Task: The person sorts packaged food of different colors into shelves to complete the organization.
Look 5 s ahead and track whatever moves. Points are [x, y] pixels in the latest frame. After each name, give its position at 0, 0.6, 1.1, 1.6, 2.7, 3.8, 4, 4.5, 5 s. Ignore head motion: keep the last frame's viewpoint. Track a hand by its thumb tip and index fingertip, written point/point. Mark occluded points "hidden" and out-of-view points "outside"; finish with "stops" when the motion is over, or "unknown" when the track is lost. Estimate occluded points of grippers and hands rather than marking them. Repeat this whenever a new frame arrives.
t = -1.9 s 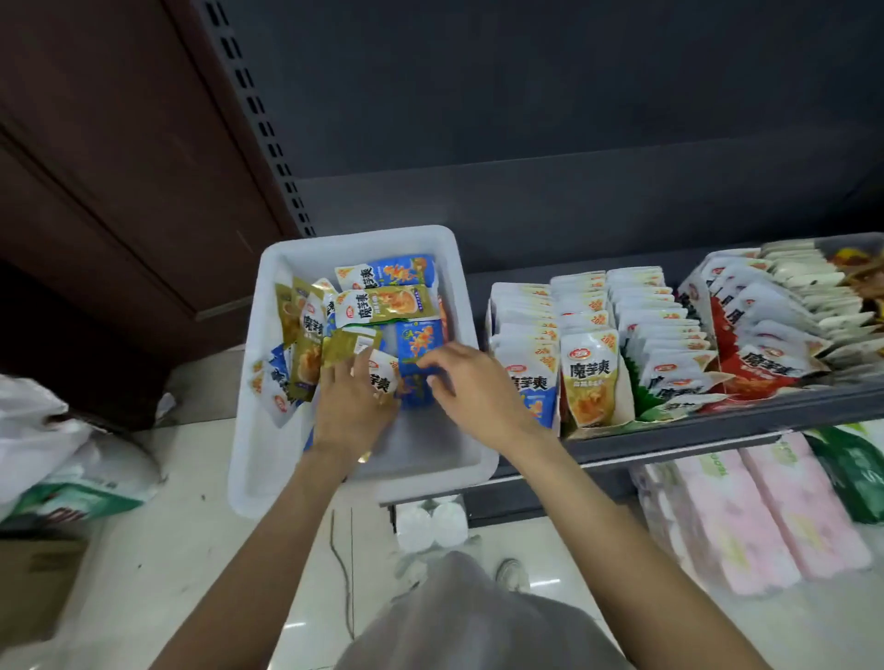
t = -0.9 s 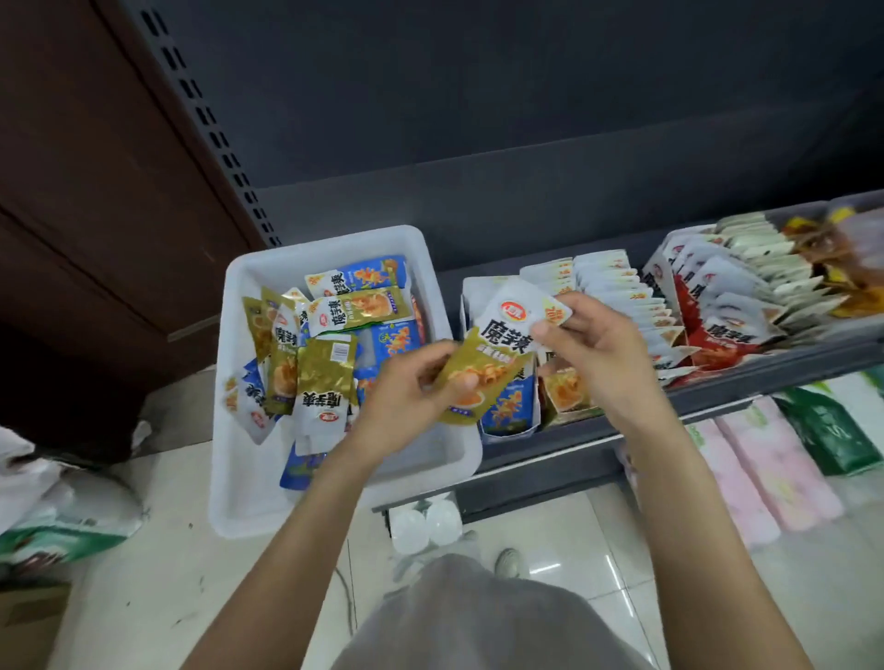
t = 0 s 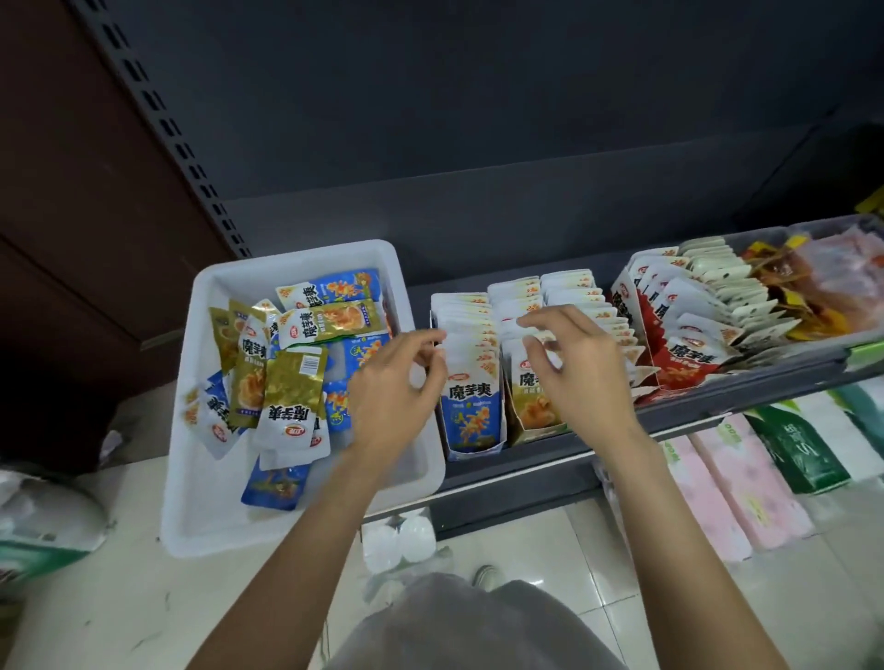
gold snack packet: [293, 401] [287, 390] [283, 383] [467, 345] [542, 377] [530, 375] [530, 375] [530, 375] hidden
gold snack packet: hidden hidden [288, 420] [288, 420] [288, 420] [266, 396] [279, 381] [447, 355] [548, 367]
left hand: [436, 347]/[440, 333] [309, 434]/[292, 399] [255, 360]/[258, 351] [451, 325]/[447, 330] [524, 370]/[529, 332] [278, 392]/[278, 390] [249, 346]/[217, 330] [447, 352]/[435, 317] [543, 358]/[543, 326]
right hand: [530, 336]/[519, 322] [351, 428]/[328, 371] [311, 360]/[319, 358] [501, 358]/[507, 335] [527, 430]/[538, 407] [308, 406]/[298, 368] [306, 364]/[314, 370] [472, 394]/[480, 377] [560, 414]/[574, 382]

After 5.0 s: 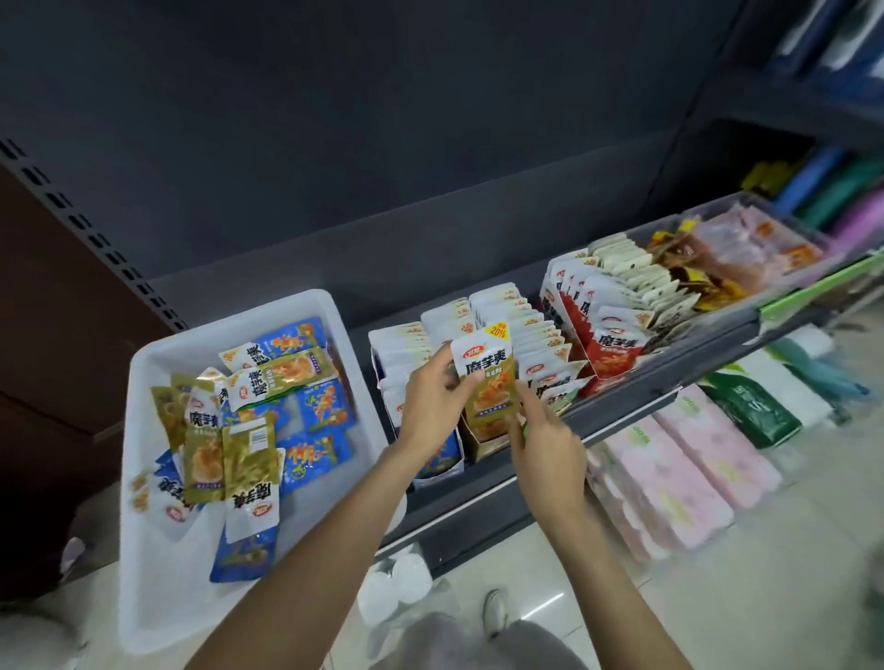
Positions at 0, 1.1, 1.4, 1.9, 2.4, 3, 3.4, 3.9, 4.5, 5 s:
gold snack packet: [488, 380] [473, 390] stops
gold snack packet: [251, 477] [251, 477] [232, 461] [225, 472] [430, 393] [486, 398] [491, 404] [486, 419] stops
blue snack packet: [312, 457] [312, 457] [312, 457] [312, 457] [312, 457] [312, 457] [312, 457] [312, 457] [308, 488] [306, 395]
left hand: [480, 372]/[476, 343] [300, 481]/[248, 438] [277, 504]/[254, 467] [208, 439]/[216, 433] [411, 376]/[412, 375] [473, 374]/[469, 372] [483, 380]/[477, 374] [281, 479]/[263, 454] [273, 506]/[260, 465] [287, 435]/[281, 408]
right hand: [509, 422]/[516, 389] [312, 443]/[300, 429] [318, 475]/[309, 441] [282, 431]/[278, 411] [473, 403]/[481, 401] [508, 413]/[519, 406] [492, 435]/[490, 406] [318, 436]/[308, 431] [297, 461]/[305, 434] [315, 396]/[320, 375]

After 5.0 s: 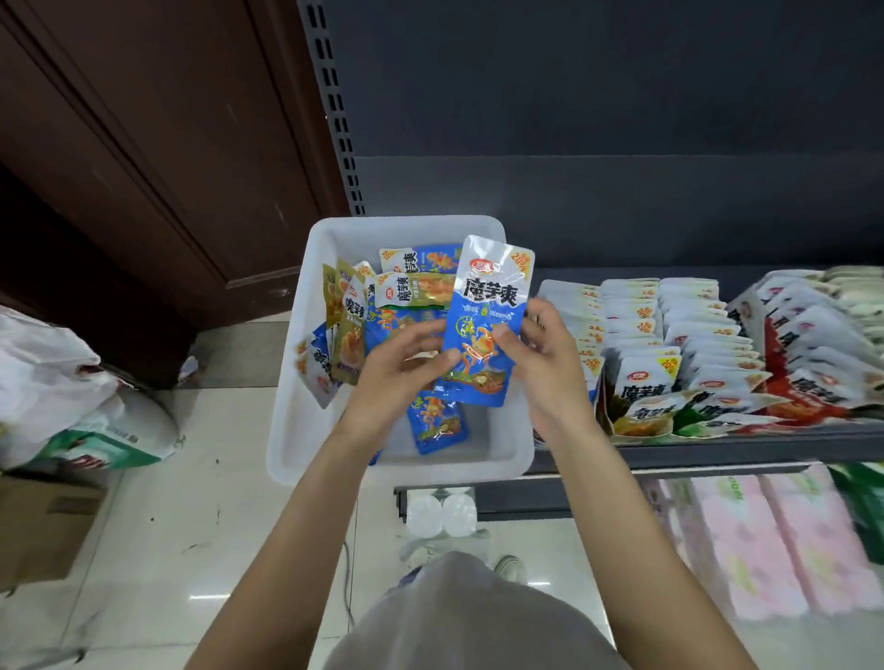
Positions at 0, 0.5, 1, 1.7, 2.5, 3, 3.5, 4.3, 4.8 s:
blue snack packet: [483, 321] [601, 362] [571, 410] [571, 410] [571, 410] [571, 410] hidden hidden hidden
blue snack packet: [437, 419] [437, 419] [437, 419] [428, 405] [598, 337] [587, 381] [577, 402] [565, 386] [565, 386]
blue snack packet: [378, 413] [378, 413] [378, 413] [378, 413] [378, 413] [378, 413] [378, 413] [377, 405] [432, 351]
left hand: [460, 353]/[457, 324] [563, 386]/[556, 371] [528, 351]/[521, 342] [389, 408]/[389, 366] [549, 374]/[550, 348] [553, 388]/[532, 384] [551, 363]/[544, 350] [388, 401]/[370, 349] [420, 365]/[423, 355]
right hand: [492, 325]/[504, 306] [629, 336]/[638, 319] [600, 358]/[599, 340] [429, 401]/[425, 349] [602, 339]/[613, 326] [601, 378]/[609, 374] [606, 357]/[602, 359] [409, 379]/[415, 351] [479, 309]/[477, 311]

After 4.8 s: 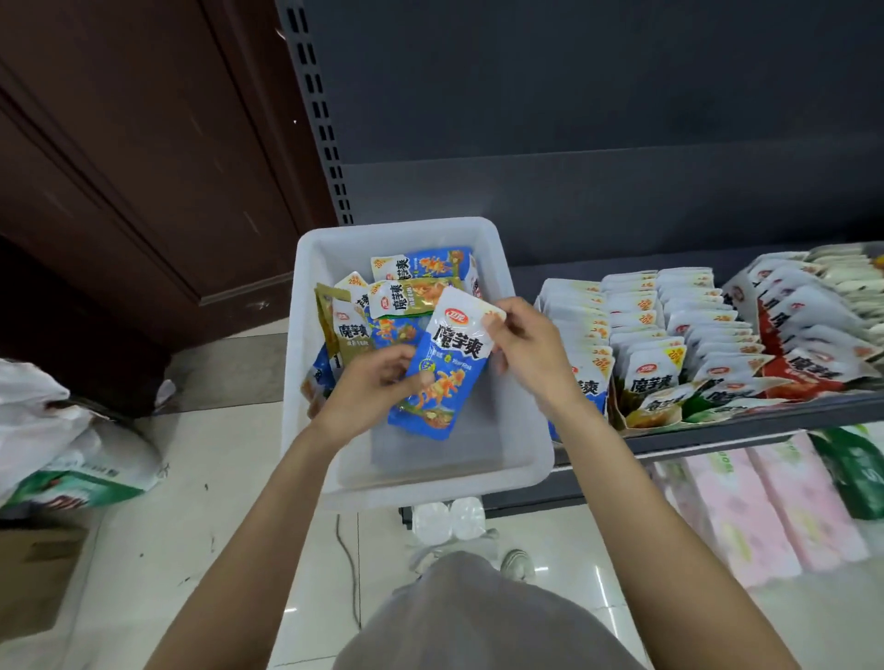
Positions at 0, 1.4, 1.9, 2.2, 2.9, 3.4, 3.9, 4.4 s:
blue snack packet: [446, 363] [589, 405] [592, 392] [594, 384] stops
gold snack packet: [349, 332] [349, 332] [349, 332] [416, 373] [491, 358] [717, 390] [683, 389] [670, 403]
left hand: [432, 377]/[434, 367] [560, 373]/[548, 366] [428, 362]/[423, 350] [396, 394]/[389, 367] [486, 365]/[482, 337] [690, 390]/[684, 376] [678, 370]/[671, 367] [660, 387]/[652, 374]
right hand: [487, 315]/[484, 317] [587, 363]/[587, 349] [512, 355]/[508, 344] [422, 395]/[439, 365] [510, 374]/[512, 361] [722, 407]/[724, 408] [696, 395]/[696, 396] [661, 431]/[710, 381]

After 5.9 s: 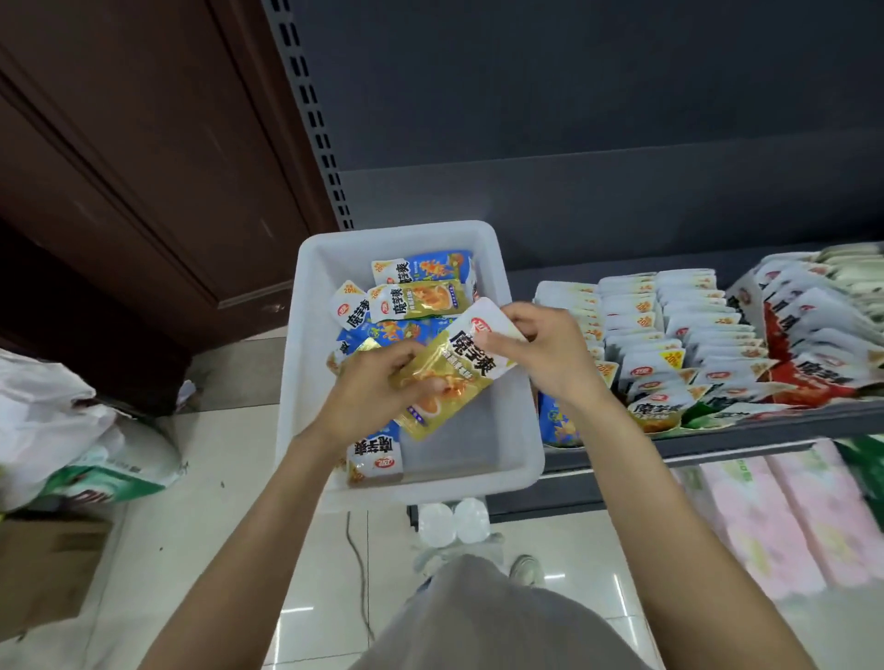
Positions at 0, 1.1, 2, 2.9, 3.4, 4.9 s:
gold snack packet: [453, 367] [682, 402] [662, 414] [662, 414] hidden hidden
gold snack packet: hidden [405, 385] [405, 385] [416, 382] [597, 386] [674, 408]
left hand: [444, 379]/[435, 366] [631, 410]/[637, 391] [536, 365]/[532, 363] [407, 394]/[407, 369] [575, 410]/[557, 393] [647, 373]/[652, 360]
right hand: [474, 340]/[478, 327] [741, 367]/[731, 350] [701, 344]/[697, 327] [432, 389]/[435, 381] [626, 379]/[622, 368] [688, 394]/[688, 386]

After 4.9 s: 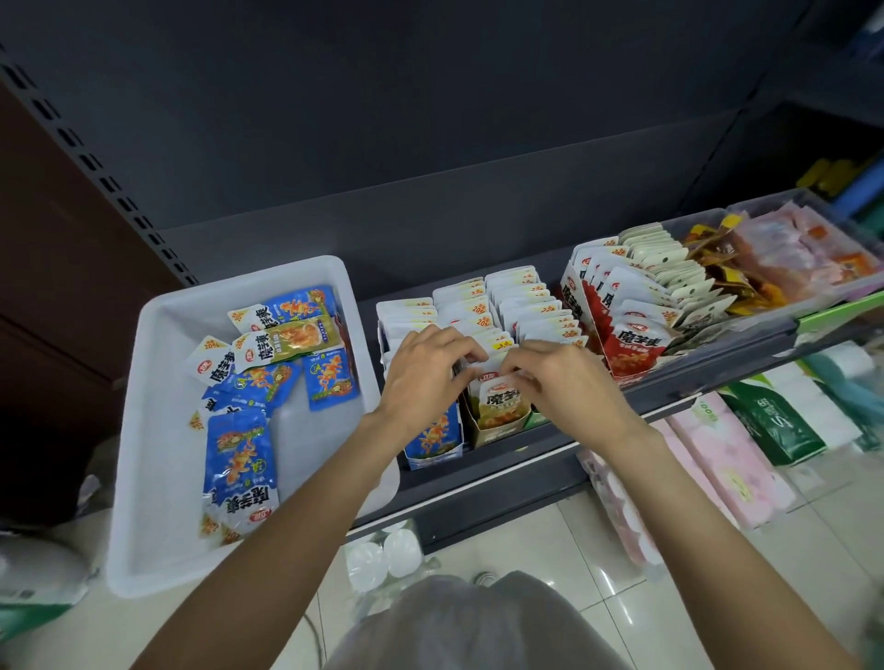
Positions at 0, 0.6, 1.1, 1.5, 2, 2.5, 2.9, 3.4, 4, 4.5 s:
blue snack packet: [238, 439] [238, 439] [238, 439] [237, 419] [335, 385] [504, 390] [424, 423] [421, 420] [425, 415] [415, 385]
blue snack packet: [330, 376] [330, 376] [327, 369] [311, 388] stops
left hand: [480, 369]/[481, 356] [300, 388]/[291, 372] [288, 477]/[251, 425] [241, 416]/[231, 412] [316, 404]/[311, 401] [401, 399]/[407, 386] [389, 396]/[395, 382] [377, 385]/[392, 358] [389, 393]/[394, 358] [249, 413]/[238, 403]
right hand: [512, 381]/[508, 374] [409, 380]/[404, 367] [331, 417]/[320, 376] [282, 439]/[294, 388] [392, 385]/[387, 370] [543, 380]/[542, 372] [440, 392]/[432, 390] [417, 377]/[410, 359] [434, 377]/[426, 367] [321, 399]/[311, 383]

